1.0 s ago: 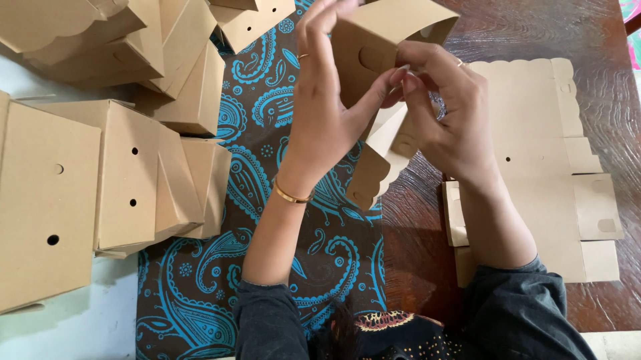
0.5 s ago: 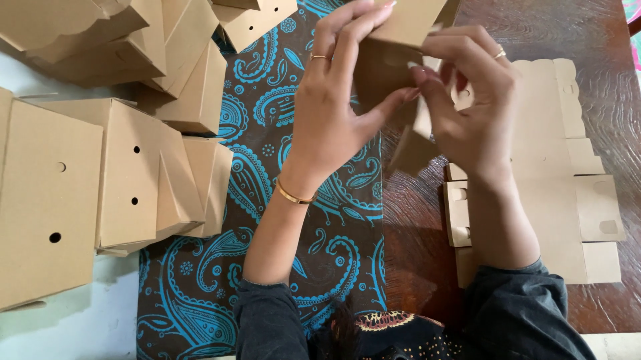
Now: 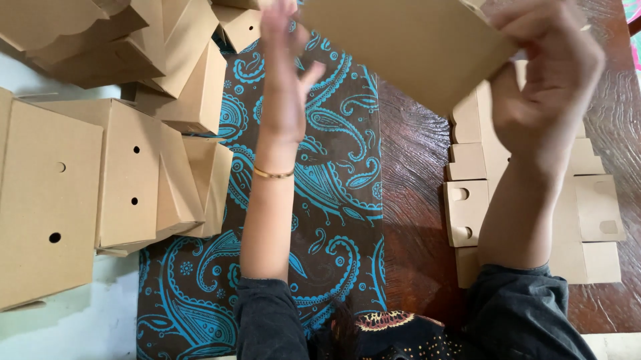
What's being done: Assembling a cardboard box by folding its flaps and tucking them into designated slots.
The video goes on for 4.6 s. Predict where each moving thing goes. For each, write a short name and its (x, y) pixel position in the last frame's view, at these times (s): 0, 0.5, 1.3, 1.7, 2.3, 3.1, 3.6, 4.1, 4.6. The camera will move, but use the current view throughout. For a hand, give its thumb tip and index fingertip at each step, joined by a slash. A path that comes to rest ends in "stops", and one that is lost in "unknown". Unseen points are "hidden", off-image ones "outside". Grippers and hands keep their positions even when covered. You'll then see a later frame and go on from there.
brown cardboard box with scalloped lid: (411, 42) (407, 88) (419, 70) (432, 75) (432, 75) (409, 65) (406, 57) (404, 70) (386, 113)
left hand: (271, 25)/outside (295, 21)/(316, 15) (321, 43)/(308, 11) (329, 58)/outside (327, 30)/(333, 9) (318, 42)/(323, 12) (356, 65)/(364, 32) (381, 63)/(340, 10) (386, 110)/(371, 49)
right hand: (508, 72)/(499, 52) (483, 77)/(479, 126) (482, 179)/(511, 17) (498, 95)/(511, 5) (479, 69)/(481, 10) (437, 94)/(464, 4) (445, 61)/(457, 4) (449, 55)/(495, 10) (436, 136)/(429, 69)

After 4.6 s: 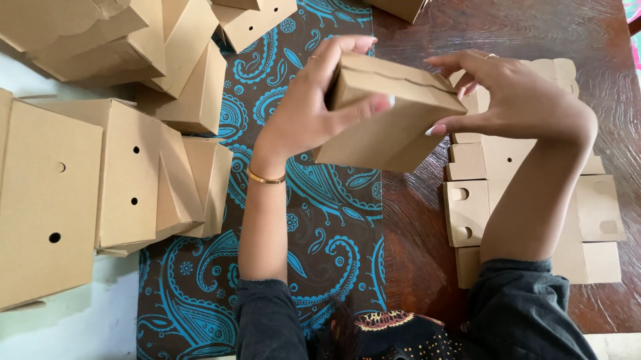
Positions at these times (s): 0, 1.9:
left hand: (385, 108)/(370, 48) (357, 90)/(343, 59)

